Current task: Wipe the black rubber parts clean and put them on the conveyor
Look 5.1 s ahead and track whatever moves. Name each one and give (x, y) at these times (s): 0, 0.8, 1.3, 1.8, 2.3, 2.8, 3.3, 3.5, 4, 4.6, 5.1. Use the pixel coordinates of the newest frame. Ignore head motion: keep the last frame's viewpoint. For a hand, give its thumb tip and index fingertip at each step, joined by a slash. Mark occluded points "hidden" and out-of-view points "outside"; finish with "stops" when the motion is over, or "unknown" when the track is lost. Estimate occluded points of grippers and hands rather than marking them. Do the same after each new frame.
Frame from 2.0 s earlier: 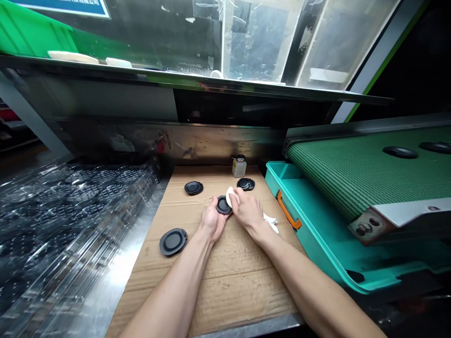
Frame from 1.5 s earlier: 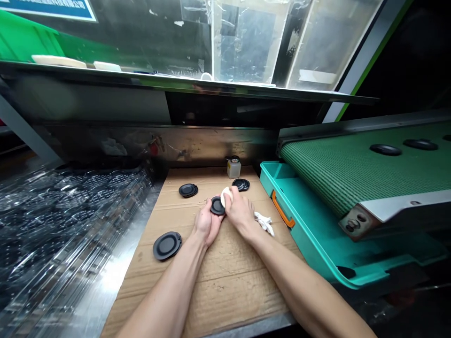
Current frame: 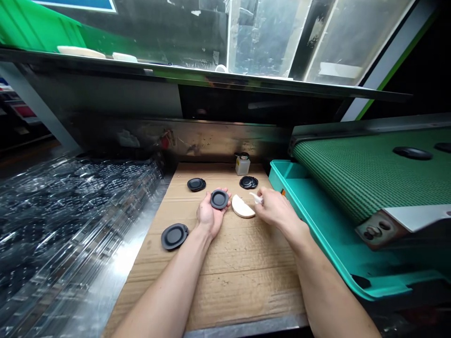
white wiping cloth: (258, 198) (247, 151) (241, 156) (220, 194) (225, 195) (226, 200) (216, 205) (215, 205) (228, 191) (225, 197) (226, 199)
left hand: (210, 192)/(219, 188) (211, 192)/(219, 190) (210, 192)/(218, 190) (209, 193)/(217, 190) (211, 193)/(221, 191) (212, 194)/(223, 191) (211, 193)/(223, 190) (210, 193)/(223, 190) (219, 193)/(226, 193) (218, 193)/(224, 192) (215, 194)/(224, 191)
right hand: (261, 204)/(258, 202) (249, 152)/(246, 149) (245, 157)/(243, 156) (223, 192)/(220, 188) (223, 207)/(218, 201) (225, 209)/(220, 203) (223, 213)/(217, 206) (225, 210)/(220, 204) (228, 196)/(229, 199) (226, 200)/(225, 201) (225, 204)/(224, 204)

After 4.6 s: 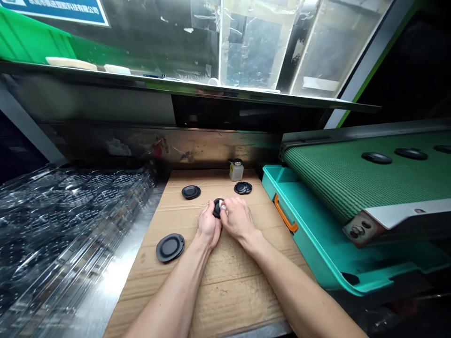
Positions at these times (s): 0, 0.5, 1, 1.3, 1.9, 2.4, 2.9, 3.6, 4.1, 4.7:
white wiping cloth: (222, 205) (223, 206) (223, 201) (218, 199) (222, 206) (220, 208) (222, 214) (217, 212) (217, 200) (226, 204)
right hand: (223, 207)/(222, 208) (222, 211)/(221, 211) (224, 204)/(223, 205) (221, 204)/(220, 206) (224, 211)/(223, 212) (224, 212)/(222, 214) (221, 213)/(219, 215) (221, 215)/(219, 217) (222, 204)/(219, 204) (226, 208)/(225, 209)

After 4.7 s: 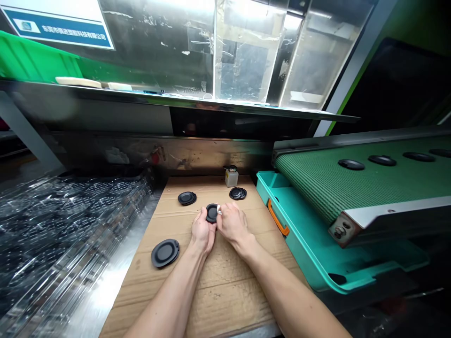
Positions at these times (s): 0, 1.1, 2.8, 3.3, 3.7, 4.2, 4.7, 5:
cream half-round sponge: (243, 223) (243, 223) (211, 210) (210, 208) (229, 194) (216, 207) (219, 215) (217, 221)
white wiping cloth: (219, 209) (213, 215) (267, 233) stops
right hand: (221, 213)/(219, 215) (216, 215)/(215, 216) (215, 210)/(220, 202) (215, 209)/(223, 197) (228, 198)/(232, 190) (219, 209)/(218, 199) (219, 212)/(219, 208) (216, 216)/(217, 216)

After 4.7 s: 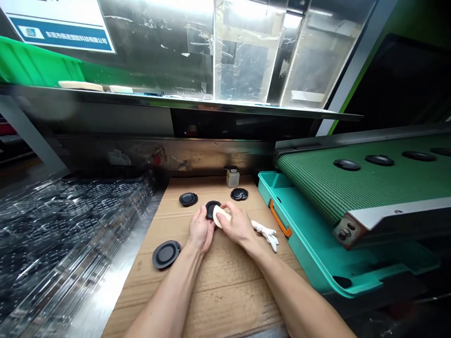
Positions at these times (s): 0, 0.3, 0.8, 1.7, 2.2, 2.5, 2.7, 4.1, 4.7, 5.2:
black round rubber part: (213, 209) (216, 209) (219, 214) (217, 214) (213, 215) (208, 209) (208, 208) (230, 213) stops
cream half-round sponge: (221, 216) (218, 222) (226, 213) (222, 203) (235, 203) (234, 205) (229, 213) hidden hidden hidden
left hand: (207, 206)/(213, 203) (212, 206)/(216, 207) (211, 209)/(216, 206) (210, 210)/(215, 207) (206, 208)/(212, 207) (201, 207)/(209, 202) (200, 206)/(211, 199) (239, 223)/(215, 192) (238, 222)/(215, 192) (236, 221)/(213, 192)
right hand: (220, 213)/(221, 209) (218, 217)/(219, 217) (224, 211)/(224, 207) (221, 207)/(222, 200) (234, 200)/(234, 195) (237, 201)/(238, 202) (231, 208)/(233, 209) (232, 219)/(233, 214) stops

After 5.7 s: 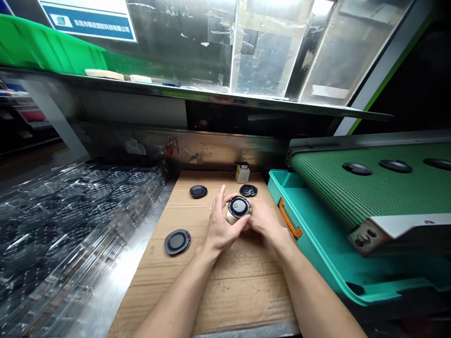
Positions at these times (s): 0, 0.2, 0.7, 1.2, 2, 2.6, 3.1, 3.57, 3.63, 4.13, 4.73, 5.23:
black round rubber part: (239, 207) (238, 206) (230, 206) (229, 214) (220, 205) (219, 211) (221, 214) (176, 245) (178, 245) (187, 237) (183, 238) (179, 240)
cream half-round sponge: (232, 217) (232, 217) (232, 217) (232, 217) (232, 217) (232, 217) (232, 217) (253, 229) (255, 229) (272, 220) hidden hidden
white wiping cloth: (271, 225) (267, 223) (236, 201) (229, 205) (272, 223) (249, 207) (247, 201) (271, 226) stops
black round rubber part: (357, 168) (357, 168) (357, 168) (357, 168) (357, 168) (357, 168) (357, 168) (357, 168) (357, 168) (357, 168) (358, 164) (246, 188)
left hand: (248, 217)/(226, 186) (246, 216)/(225, 186) (224, 199)/(234, 198) (226, 202)/(233, 205) (213, 197)/(221, 193) (210, 201)/(224, 204) (228, 203)/(230, 214) (186, 233)/(178, 231) (188, 233)/(181, 231) (197, 241)/(193, 223) (367, 162)/(346, 158) (259, 182)/(251, 172)

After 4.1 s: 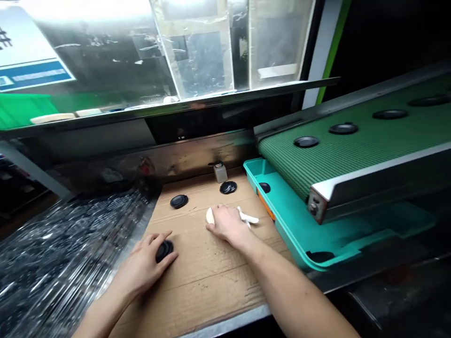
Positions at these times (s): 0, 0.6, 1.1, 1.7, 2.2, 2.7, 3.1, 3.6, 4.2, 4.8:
black round rubber part: (163, 250) (159, 253) (155, 255) stops
cream half-round sponge: (211, 217) hidden hidden (192, 214) (193, 215) (199, 204) (209, 201) (194, 209) (209, 198) (221, 198)
black round rubber part: (307, 142) (308, 138) (209, 189) (207, 209) (204, 209) (202, 210) (203, 209) (198, 214) (205, 208) (197, 207)
left hand: (173, 251)/(171, 235) (311, 134)/(294, 135) (219, 181)/(212, 173) (194, 205)/(203, 201) (197, 206)/(203, 201) (198, 206)/(203, 202) (195, 205)/(200, 201) (197, 205)/(202, 199) (197, 205)/(202, 200) (187, 203)/(197, 199)

